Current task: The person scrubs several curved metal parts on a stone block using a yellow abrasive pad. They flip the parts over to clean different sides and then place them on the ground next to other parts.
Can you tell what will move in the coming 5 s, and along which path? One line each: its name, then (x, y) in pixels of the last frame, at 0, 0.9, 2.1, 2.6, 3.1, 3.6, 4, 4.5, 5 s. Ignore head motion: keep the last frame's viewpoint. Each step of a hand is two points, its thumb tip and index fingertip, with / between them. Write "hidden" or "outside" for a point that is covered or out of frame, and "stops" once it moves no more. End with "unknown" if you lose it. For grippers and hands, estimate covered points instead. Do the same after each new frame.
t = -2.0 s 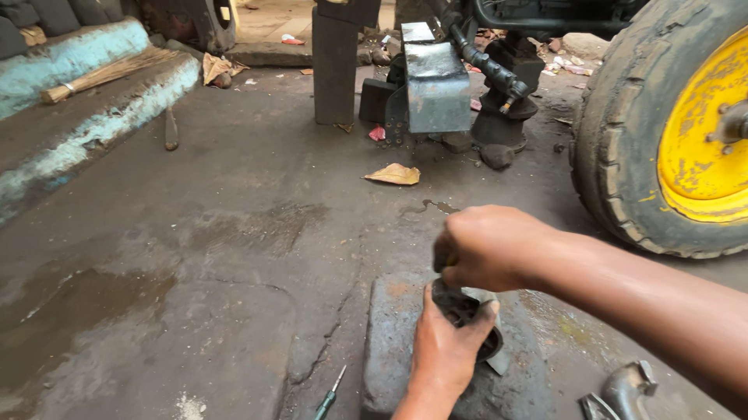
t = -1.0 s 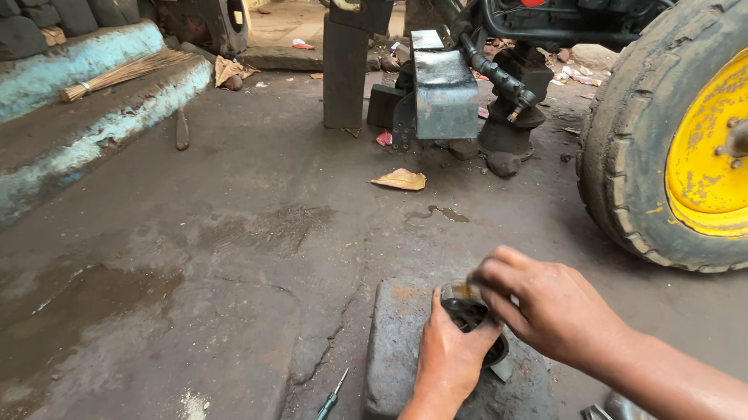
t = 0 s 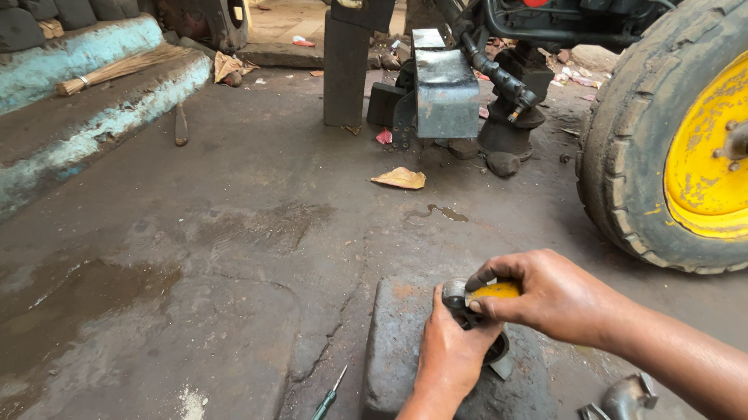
curved metal brake shoe: (473, 321) (474, 324) (472, 324) (471, 294) (436, 351) (432, 356) (435, 359) (433, 358) (423, 337)
yellow scraper blade: (493, 293) (487, 295) (490, 294) (517, 323) (537, 346) (523, 357) (519, 345) (532, 340) (537, 348)
left hand: (503, 316)/(466, 293) (507, 315)/(463, 289) (501, 322)/(447, 288) (516, 312)/(475, 283) (481, 399)/(468, 336) (486, 387)/(469, 357) (488, 390)/(472, 360) (490, 389)/(468, 352) (481, 369)/(464, 334)
right hand: (474, 308)/(475, 294) (472, 311)/(466, 286) (475, 314)/(477, 293) (547, 323)/(539, 317) (524, 349)/(519, 336) (507, 358)/(514, 346) (515, 351)/(508, 322) (535, 339)/(529, 320) (494, 372)/(499, 344)

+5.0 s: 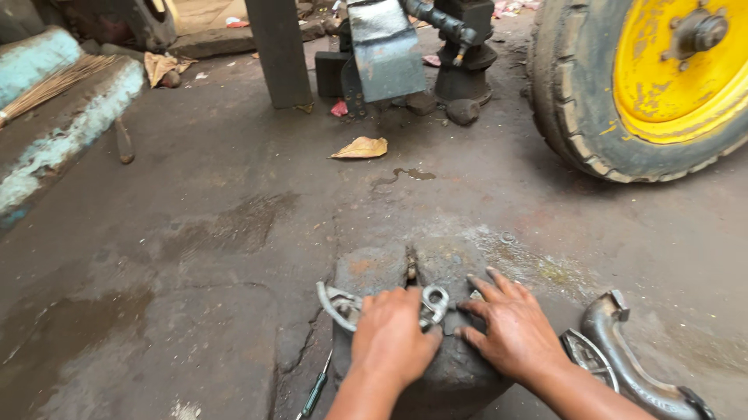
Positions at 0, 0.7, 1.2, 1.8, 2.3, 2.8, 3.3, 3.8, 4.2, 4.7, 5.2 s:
curved metal brake shoe: (380, 310) (454, 306) (449, 306) (430, 300) (432, 302) (429, 291) (428, 288) (422, 277) (401, 276) (394, 275) (389, 277)
yellow scraper blade: (492, 303) (497, 320) stops
dark gray sandpaper piece: (463, 315) (478, 248) (460, 255) (442, 244) (435, 236) (442, 235) (450, 234) (438, 221) (402, 229) (382, 216) (370, 225)
left hand: (440, 330)/(421, 298) (438, 263)/(445, 276) (427, 270)/(425, 267) (407, 259)/(408, 255) (409, 260)/(412, 258) (404, 259)/(397, 251) (401, 255)/(397, 250) (397, 232)/(404, 238) (381, 222)/(391, 235) (365, 228)/(378, 242) (358, 226)/(376, 233)
right hand: (458, 329)/(460, 301) (470, 254)/(464, 255) (447, 264)/(451, 257) (433, 248)/(418, 230) (437, 250)/(424, 228) (439, 245)/(422, 227) (427, 242)/(429, 240) (422, 224)/(439, 200) (404, 235)/(407, 208) (387, 224)/(392, 212) (381, 229)/(380, 210)

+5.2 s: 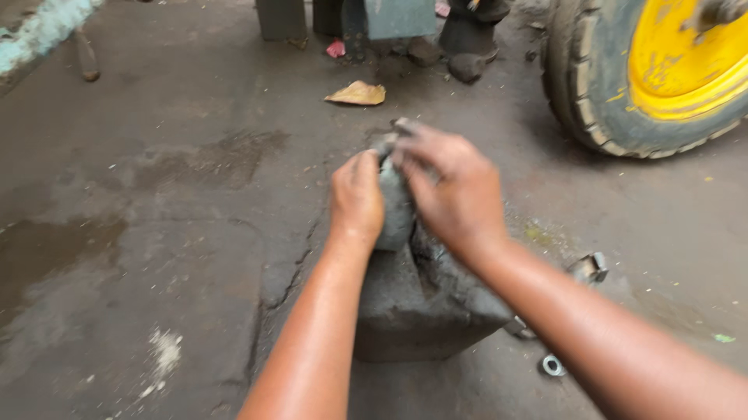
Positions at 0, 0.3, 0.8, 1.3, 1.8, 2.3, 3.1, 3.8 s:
curved metal brake shoe: (394, 204) (391, 200) (384, 192) (376, 200) (385, 201) (395, 208) (409, 203) (414, 216)
dark gray sandpaper piece: (390, 140) (389, 138) (397, 126) (375, 152) (374, 130) (389, 131) (397, 154) (403, 165)
left hand: (368, 150)/(382, 162) (363, 153)/(379, 165) (354, 149)/(373, 163) (352, 139)/(372, 157) (358, 153)/(371, 172) (371, 157)/(378, 170) (385, 171)/(399, 181) (389, 176)/(398, 184)
right hand: (399, 145)/(399, 128) (395, 145)/(395, 129) (386, 135)/(392, 122) (384, 151)/(386, 146) (379, 133)/(377, 120) (394, 141)/(388, 126) (406, 139)/(395, 166) (408, 150)/(402, 170)

